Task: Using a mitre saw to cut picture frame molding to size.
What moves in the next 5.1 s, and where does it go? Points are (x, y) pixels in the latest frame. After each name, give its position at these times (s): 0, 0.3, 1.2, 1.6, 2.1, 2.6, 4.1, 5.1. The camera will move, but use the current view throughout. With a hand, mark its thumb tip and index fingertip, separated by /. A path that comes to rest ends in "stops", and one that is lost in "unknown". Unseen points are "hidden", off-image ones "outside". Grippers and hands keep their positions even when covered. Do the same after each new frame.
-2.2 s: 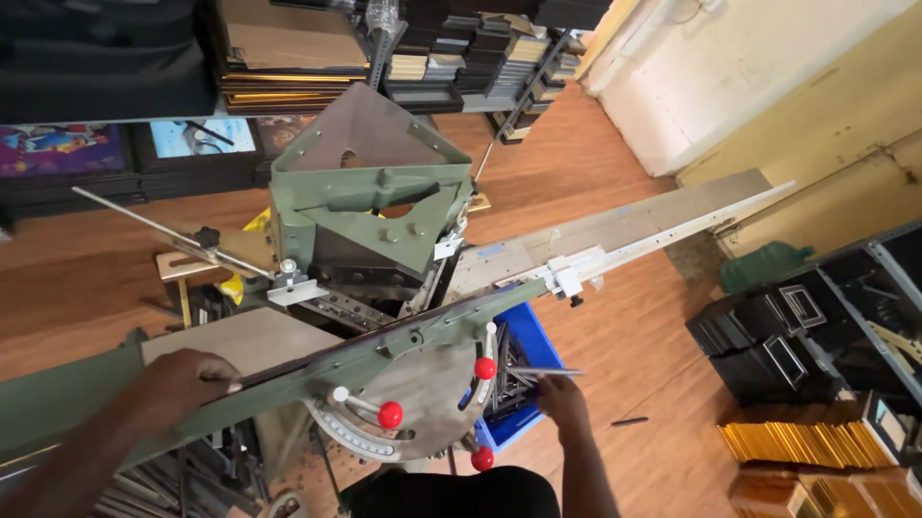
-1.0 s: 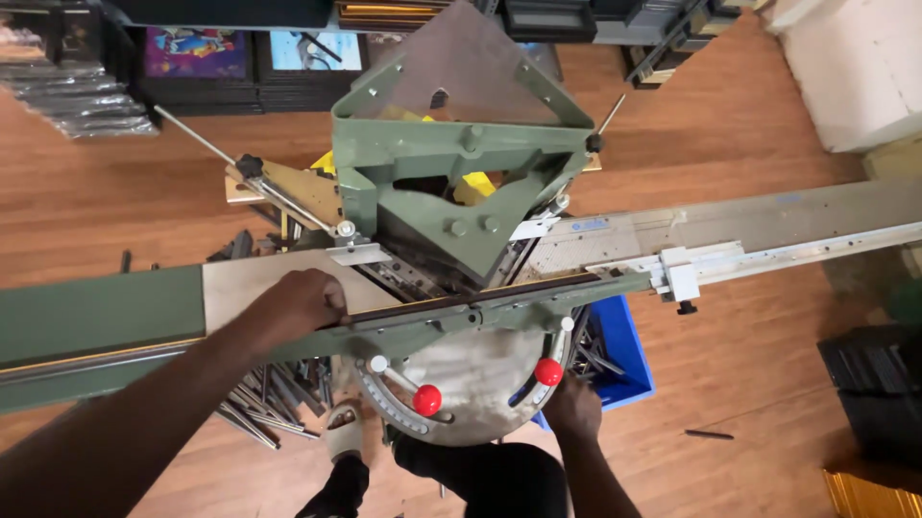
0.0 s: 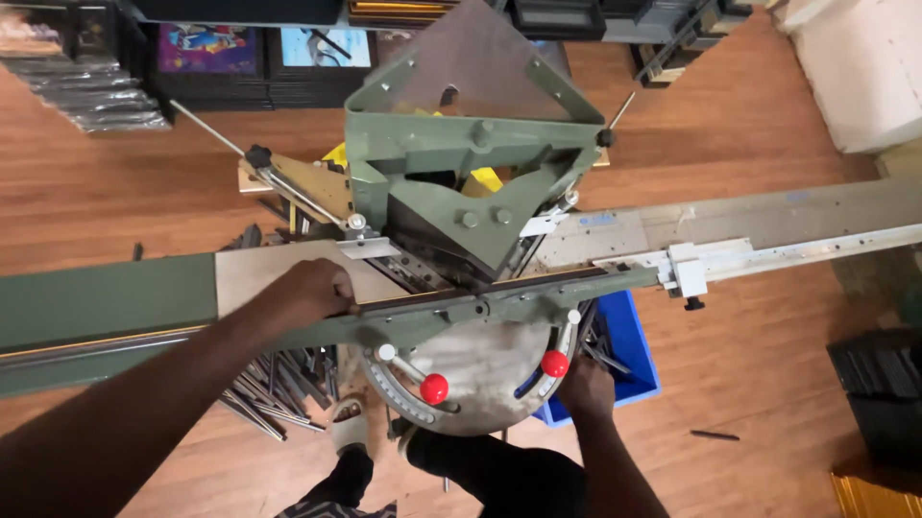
cutter feed lever with red knob: (582, 383) (582, 384) (584, 360) (586, 383) (514, 446) (527, 474) (517, 461) (575, 409)
short cut molding piece: hidden hidden hidden (544, 272) (544, 272) (560, 284) hidden hidden
right hand: (566, 365)/(570, 364) (561, 368)/(568, 364) (559, 351)/(569, 343) (563, 367)/(570, 361) (501, 419)/(522, 404) (596, 283)/(588, 264) (494, 424)/(520, 421) (551, 389)/(563, 393)

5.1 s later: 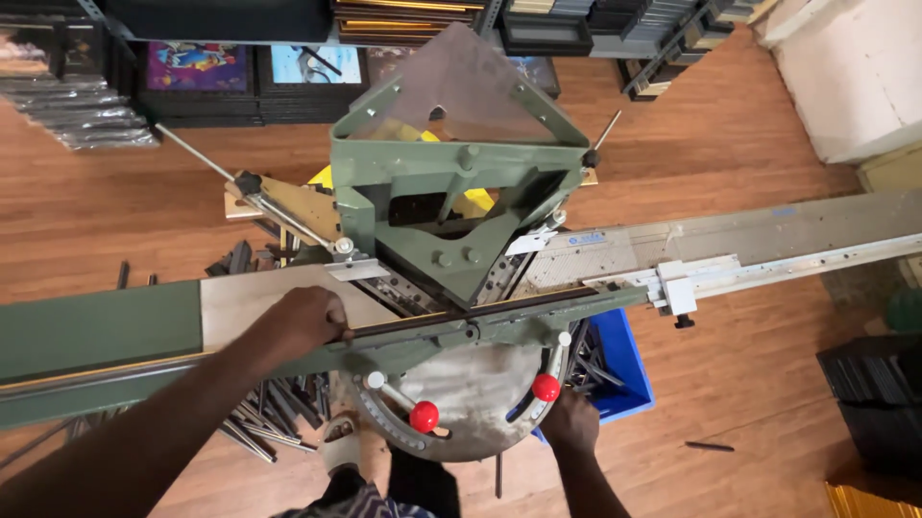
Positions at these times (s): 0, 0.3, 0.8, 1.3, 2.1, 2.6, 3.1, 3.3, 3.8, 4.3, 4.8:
long dark molding strip with gold edge: (377, 328) (382, 326) (381, 326) (379, 330) (380, 336) (382, 325) (335, 342) (326, 343) (419, 315) (380, 330) (388, 330)
cutter feed lever with red knob: (568, 417) (558, 429) (582, 396) (567, 418) (583, 399) (516, 467) (534, 480) (534, 480) (534, 480) (534, 480) (532, 463)
short cut molding piece: hidden hidden hidden hidden (530, 302) (530, 302) (552, 306) (562, 301) (691, 377) hidden hidden
left hand: (337, 330)/(340, 333) (340, 330)/(343, 333) (340, 330)/(344, 333) (338, 333)/(344, 334) (341, 332)/(343, 333) (346, 330)/(346, 326) (298, 341)/(302, 339) (288, 348)/(292, 344) (396, 316)/(403, 311) (338, 336)/(340, 333) (350, 332)/(348, 332)
right hand: (545, 398)/(556, 402) (542, 403)/(553, 404) (558, 384)/(572, 381) (546, 397)/(556, 398) (555, 382)/(565, 370) (496, 446)/(511, 430) (595, 303)/(584, 280) (599, 298)/(586, 291) (630, 358)/(626, 361) (556, 431)/(558, 418) (514, 428)/(526, 425)

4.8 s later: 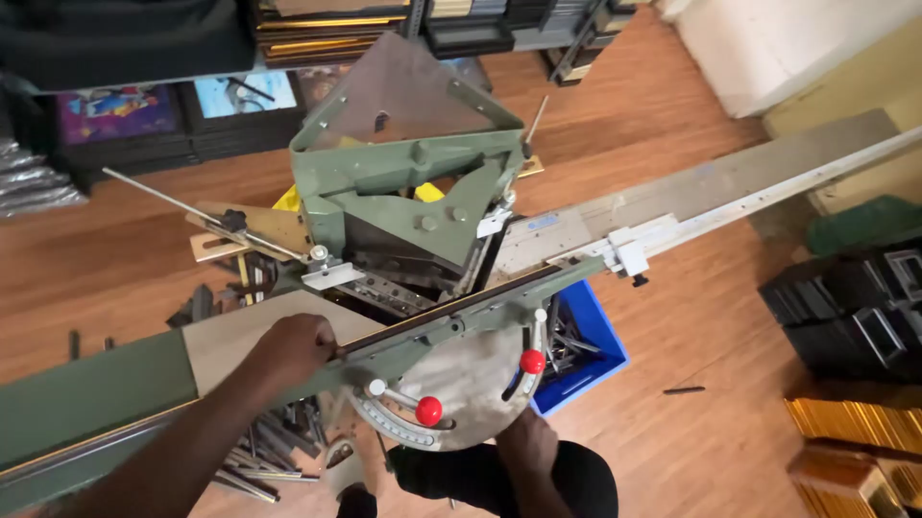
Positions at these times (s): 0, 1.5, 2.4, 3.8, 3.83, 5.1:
long dark molding strip with gold edge: (367, 340) (368, 341) (363, 340) (308, 352) (310, 351) (335, 352)
cutter feed lever with red knob: (524, 439) (561, 369) (560, 359) (512, 457) (512, 457) (516, 450)
short cut molding piece: hidden hidden (507, 289) (557, 260) (587, 262) hidden
left hand: (331, 349)/(328, 349) (326, 347)/(322, 348) (328, 346)/(319, 350) (269, 362)/(277, 358) (272, 361)/(279, 357) (290, 366)/(294, 363)
right hand: (503, 412)/(513, 407) (536, 363)/(543, 358) (532, 358)/(538, 341) (558, 284)/(550, 272) (565, 276)/(564, 270) (502, 422)/(511, 417)

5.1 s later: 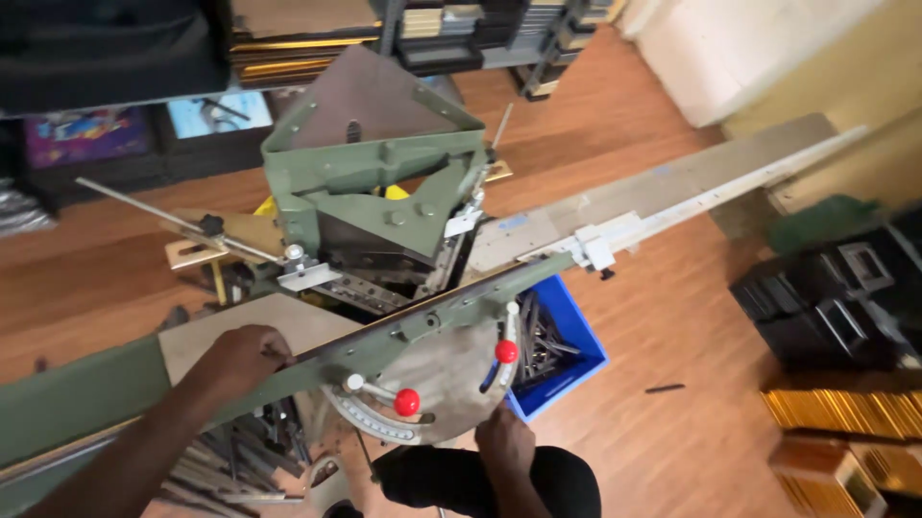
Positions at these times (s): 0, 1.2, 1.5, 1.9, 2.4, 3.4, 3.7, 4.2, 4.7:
long dark molding strip with gold edge: (326, 347) (325, 349) (322, 347) (324, 347) (322, 349) (327, 341) (314, 346) (413, 307) (341, 345)
cutter feed lever with red knob: (503, 435) (539, 380) (539, 366) (530, 398) (541, 355) (512, 438) stops
short cut molding piece: hidden hidden hidden hidden (484, 282) (484, 282) (505, 269) (628, 348) hidden
left hand: (283, 360)/(286, 358) (284, 359)/(285, 360) (281, 360)/(282, 359) (284, 358)/(283, 358) (282, 360)/(278, 358) (287, 357)/(287, 352) (278, 356)/(286, 351) (389, 313)/(397, 306) (298, 362)/(298, 357)
right hand: (488, 413)/(498, 408) (516, 372)/(528, 367) (516, 362)/(529, 356) (509, 382)/(522, 381) (513, 353)/(521, 339) (550, 295)/(546, 273) (537, 270)/(523, 261) (589, 358)/(587, 365) (479, 425)/(493, 406)

